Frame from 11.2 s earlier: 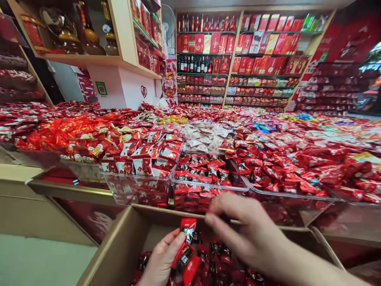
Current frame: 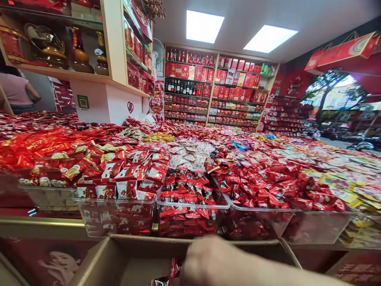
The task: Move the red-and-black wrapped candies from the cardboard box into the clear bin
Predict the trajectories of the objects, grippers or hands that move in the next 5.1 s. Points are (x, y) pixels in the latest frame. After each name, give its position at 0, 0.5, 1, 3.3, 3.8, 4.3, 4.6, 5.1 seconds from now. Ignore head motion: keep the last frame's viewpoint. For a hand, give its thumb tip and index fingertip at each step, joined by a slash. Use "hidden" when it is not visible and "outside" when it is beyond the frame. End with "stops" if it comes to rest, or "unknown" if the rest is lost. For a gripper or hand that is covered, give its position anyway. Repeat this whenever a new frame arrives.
red-and-black wrapped candy: hidden hidden hidden hidden outside (190, 275) stops

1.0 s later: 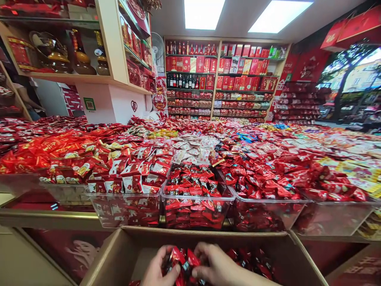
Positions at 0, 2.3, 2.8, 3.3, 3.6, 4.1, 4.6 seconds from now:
red-and-black wrapped candy: hidden hidden (197, 275) (196, 263) (197, 263) (197, 262) (191, 278)
right hand: (196, 279)/(194, 267) (212, 182)/(211, 182) outside/(200, 284) (203, 257)/(204, 270) (205, 252)/(206, 266) (205, 253)/(207, 269) (201, 277)/(204, 281)

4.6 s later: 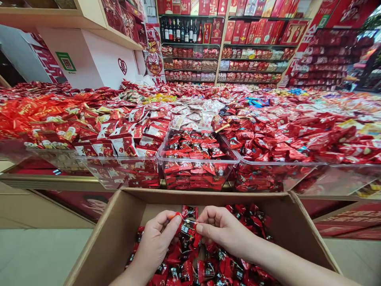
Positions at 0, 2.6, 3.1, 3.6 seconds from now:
right hand: (196, 227)/(199, 229) (210, 156)/(211, 162) unknown

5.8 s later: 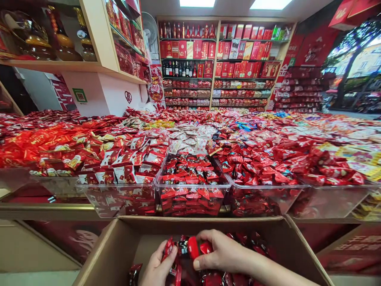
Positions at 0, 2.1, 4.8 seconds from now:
left hand: (179, 245)/(181, 245) (184, 259)/(189, 264) unknown
right hand: (197, 272)/(194, 255) (180, 215)/(174, 214) (187, 244)/(186, 242)

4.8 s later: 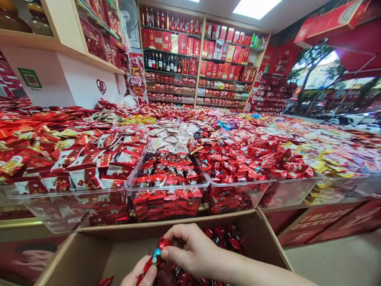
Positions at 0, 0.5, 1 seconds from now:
red-and-blue wrapped candy: (157, 255) (224, 141) hidden
right hand: (160, 255)/(160, 252) (229, 139)/(223, 138) (236, 136)/(233, 136)

